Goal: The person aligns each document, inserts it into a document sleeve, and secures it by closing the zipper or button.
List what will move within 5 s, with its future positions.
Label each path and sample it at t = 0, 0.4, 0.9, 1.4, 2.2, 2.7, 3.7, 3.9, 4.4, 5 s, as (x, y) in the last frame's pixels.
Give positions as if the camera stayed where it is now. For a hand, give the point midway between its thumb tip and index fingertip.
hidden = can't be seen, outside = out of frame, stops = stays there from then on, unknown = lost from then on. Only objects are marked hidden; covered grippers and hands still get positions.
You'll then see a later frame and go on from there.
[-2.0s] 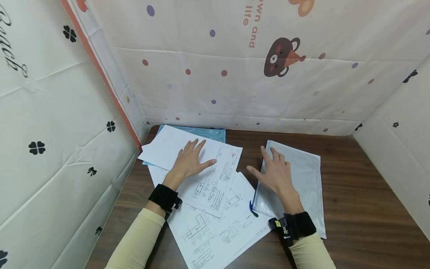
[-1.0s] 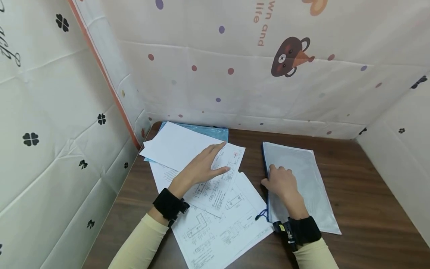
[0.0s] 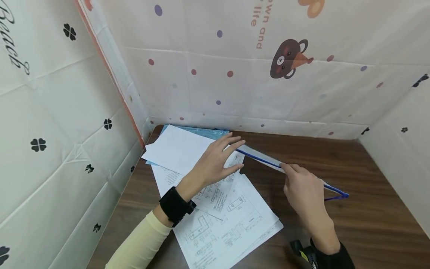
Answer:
translucent mesh pouch with blue zipper: (286, 167) (279, 173) (282, 166) (278, 172) (242, 177) (241, 178) (244, 179) (244, 178) (243, 177) (256, 180)
left hand: (246, 155) (245, 160) (226, 142) (215, 137) (285, 176) (298, 173) (295, 177) (293, 174) (287, 170) (265, 159)
right hand: (288, 171) (286, 179) (340, 173) (331, 179) (293, 187) (293, 189) (304, 186) stops

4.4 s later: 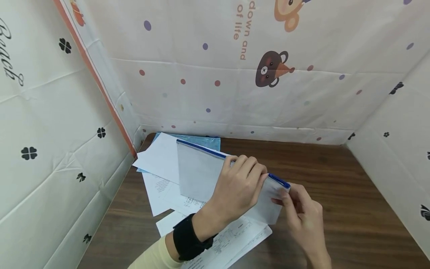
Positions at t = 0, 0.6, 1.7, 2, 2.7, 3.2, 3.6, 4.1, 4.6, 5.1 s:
translucent mesh pouch with blue zipper: (225, 181) (237, 184) (238, 178) (241, 178) (244, 177) (248, 175) (252, 176) (257, 182) (263, 196) (265, 203)
left hand: (266, 174) (246, 164) (216, 149) (205, 146) (192, 143) (185, 140) (195, 141) (237, 179) (243, 204) (250, 212)
right hand: (284, 191) (286, 191) (292, 189) (295, 188) (302, 188) (310, 188) (315, 189) (319, 191) (321, 196) (318, 199)

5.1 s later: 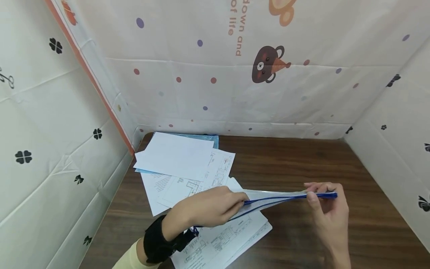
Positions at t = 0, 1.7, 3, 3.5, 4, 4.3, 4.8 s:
translucent mesh pouch with blue zipper: (264, 200) (271, 188) (285, 191) stops
left hand: (249, 209) (263, 192) unknown
right hand: (317, 195) (270, 180) (266, 177) (265, 180) (269, 171) (271, 167) (284, 176)

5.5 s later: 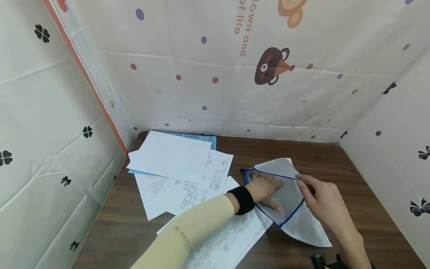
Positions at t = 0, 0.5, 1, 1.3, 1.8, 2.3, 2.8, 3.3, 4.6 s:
translucent mesh pouch with blue zipper: (288, 200) (283, 194) (281, 192) (282, 194) (282, 196) (281, 196) (281, 196) (279, 196) (277, 192)
left hand: (286, 198) (285, 196) (231, 167) (189, 167) (172, 172) (172, 176) (171, 175) (169, 175) (170, 161)
right hand: (300, 181) (290, 179) (287, 180) (287, 182) (286, 182) (285, 184) (284, 184) (284, 184) (283, 178)

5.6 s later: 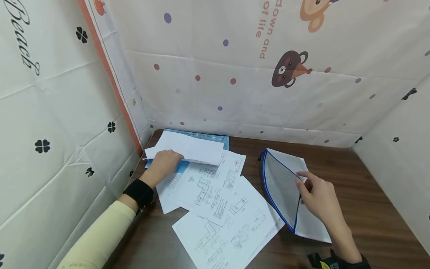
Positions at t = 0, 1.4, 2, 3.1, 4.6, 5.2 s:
white printed text document: (187, 149) (217, 141) (231, 156) (244, 173) (249, 186) (247, 186)
left hand: (181, 161) (198, 143) (215, 156) (230, 167) (233, 178) (231, 179)
right hand: (300, 179) (306, 179) (303, 179) (296, 180) (291, 179) (285, 180)

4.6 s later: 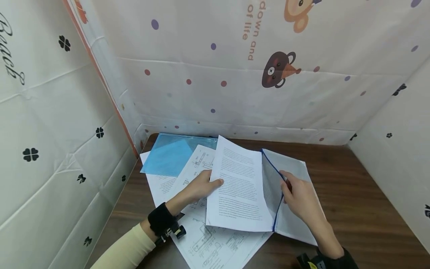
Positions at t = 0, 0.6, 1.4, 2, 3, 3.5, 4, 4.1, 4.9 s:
translucent mesh pouch with blue zipper: (292, 196) (290, 196) (291, 197) (289, 197) (284, 198) (278, 196) (273, 196) (272, 196) (264, 196)
white printed text document: (242, 186) (240, 186) (243, 185) (249, 186) (255, 188) (259, 190) (262, 192) (262, 192) (262, 195)
left hand: (226, 179) (225, 180) (228, 178) (234, 178) (240, 181) (244, 182) (247, 183) (248, 183) (251, 187)
right hand: (284, 178) (278, 180) (278, 179) (275, 178) (268, 179) (261, 179) (256, 179) (254, 179) (244, 181)

